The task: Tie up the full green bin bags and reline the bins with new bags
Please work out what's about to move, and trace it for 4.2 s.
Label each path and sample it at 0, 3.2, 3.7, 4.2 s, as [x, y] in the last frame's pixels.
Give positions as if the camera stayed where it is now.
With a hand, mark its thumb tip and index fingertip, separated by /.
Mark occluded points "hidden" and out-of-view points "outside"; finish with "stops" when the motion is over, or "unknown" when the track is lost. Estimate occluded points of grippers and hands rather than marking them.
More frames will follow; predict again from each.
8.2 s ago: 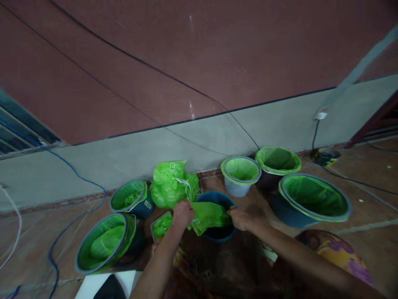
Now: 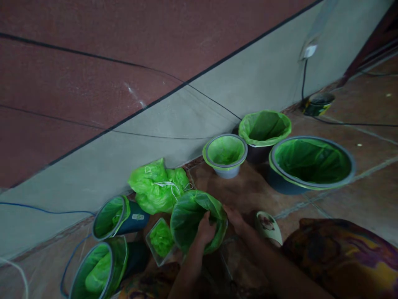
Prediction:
left hand: [213, 224]/[212, 212] [209, 246]/[208, 225] [220, 207]/[221, 207] [212, 210]/[214, 208]

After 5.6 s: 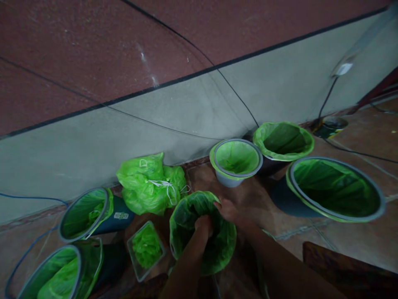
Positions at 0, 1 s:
left hand: [211, 223]/[209, 223] [194, 201]/[198, 200]
right hand: [215, 202]/[216, 198] [229, 201]/[225, 200]

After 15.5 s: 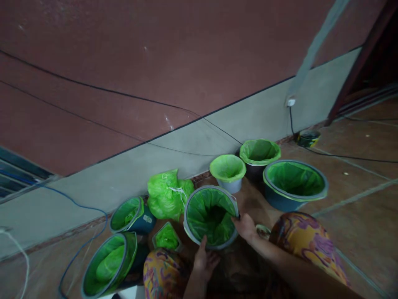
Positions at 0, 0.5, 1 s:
green bin bag: [211, 218] [210, 226] [209, 227]
dark blue plastic bin: [212, 221] [211, 229] [209, 231]
grey bin rim ring: [211, 218] [211, 226] [209, 227]
left hand: [205, 238]/[207, 240] [203, 247]/[201, 245] [195, 243]/[195, 242]

